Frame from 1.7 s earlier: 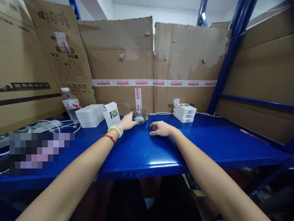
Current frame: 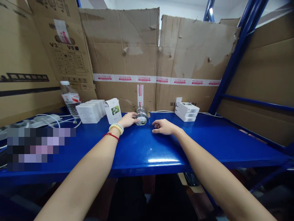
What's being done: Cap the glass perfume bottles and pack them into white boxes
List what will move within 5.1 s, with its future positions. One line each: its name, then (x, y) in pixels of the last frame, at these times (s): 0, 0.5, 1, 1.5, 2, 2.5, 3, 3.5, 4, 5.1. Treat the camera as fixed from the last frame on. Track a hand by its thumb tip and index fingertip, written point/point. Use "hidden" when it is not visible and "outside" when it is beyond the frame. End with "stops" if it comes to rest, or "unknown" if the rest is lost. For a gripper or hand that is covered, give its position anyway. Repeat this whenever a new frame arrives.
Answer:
left hand: (140, 120)/(139, 115) (141, 121)/(139, 116) (141, 121)/(139, 116) (140, 121)/(139, 117) (141, 121)/(139, 117) (141, 120)/(138, 120) stops
right hand: (152, 132)/(152, 125) (152, 131)/(151, 126) (152, 129)/(150, 118) (148, 124)/(147, 115) (150, 123)/(149, 118) stops

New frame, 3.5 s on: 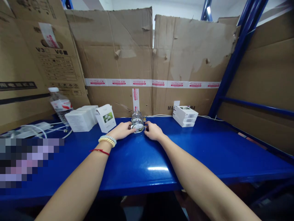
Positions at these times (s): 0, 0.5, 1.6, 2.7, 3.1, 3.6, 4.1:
left hand: (137, 129)/(133, 129) (137, 129)/(134, 129) (137, 130)/(134, 127) (137, 129)/(135, 126) (136, 129)/(136, 124) (136, 130)/(137, 122) (111, 116)/(96, 108)

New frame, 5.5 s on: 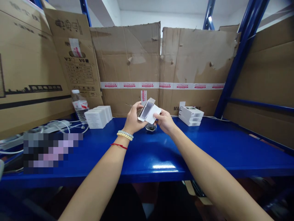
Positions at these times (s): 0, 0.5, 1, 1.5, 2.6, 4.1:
white box with green picture: (149, 112) (149, 111) (146, 113) (145, 113) (151, 116) (134, 116)
left hand: (148, 119)/(142, 102) (149, 115)/(147, 104) (143, 116)/(136, 98) (148, 116)/(138, 107) (153, 122)/(153, 108) (140, 117)/(129, 111)
right hand: (153, 114)/(153, 112) (152, 113)/(152, 112) (154, 113)/(151, 110) (149, 117)/(148, 113) (152, 114)/(150, 112) (150, 128)/(157, 128)

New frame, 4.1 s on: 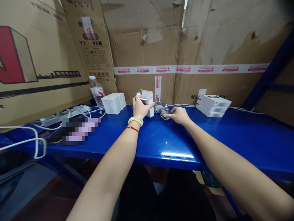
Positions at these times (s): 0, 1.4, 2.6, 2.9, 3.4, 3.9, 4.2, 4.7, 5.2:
white box with green picture: (147, 103) (145, 105) (143, 104) (141, 102) (142, 105) stops
spray pump cap with dip tube: hidden (174, 113) (174, 117) (173, 117) (172, 105) stops
left hand: (154, 104)/(143, 98) (152, 106)/(138, 94) (150, 104)/(134, 91) (154, 102)/(151, 93) (160, 117)/(163, 106) (166, 117)/(164, 112) (166, 118)/(165, 113) (168, 118)/(166, 115) (168, 118)/(167, 116)
right hand: (164, 116)/(171, 116) (174, 116)/(174, 111) (175, 123)/(172, 119) (176, 122)/(172, 120) (173, 105)/(172, 103) (172, 106)/(172, 104) stops

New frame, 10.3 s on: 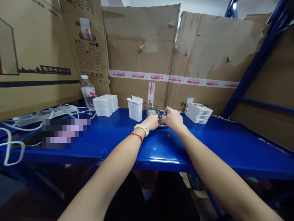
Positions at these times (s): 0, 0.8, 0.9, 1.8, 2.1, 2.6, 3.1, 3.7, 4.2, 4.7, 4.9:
white box with green picture: (136, 109) (136, 109) (136, 109) (136, 109) (136, 109) (136, 109) (142, 107) (148, 106) (151, 108) (148, 110) (149, 113)
left hand: (159, 122)/(159, 120) (158, 122)/(156, 121) (159, 123)/(156, 121) (165, 125)/(157, 126) (162, 123)/(155, 122) (155, 111)/(154, 111) unknown
right hand: (165, 115)/(164, 113) (162, 116)/(161, 110) (163, 117)/(160, 110) (168, 108)/(169, 104) (164, 118)/(163, 112) (164, 122)/(162, 110) (166, 121)/(167, 105) (164, 120)/(164, 115) (164, 119)/(164, 114) (165, 119)/(163, 117) (165, 120)/(167, 118)

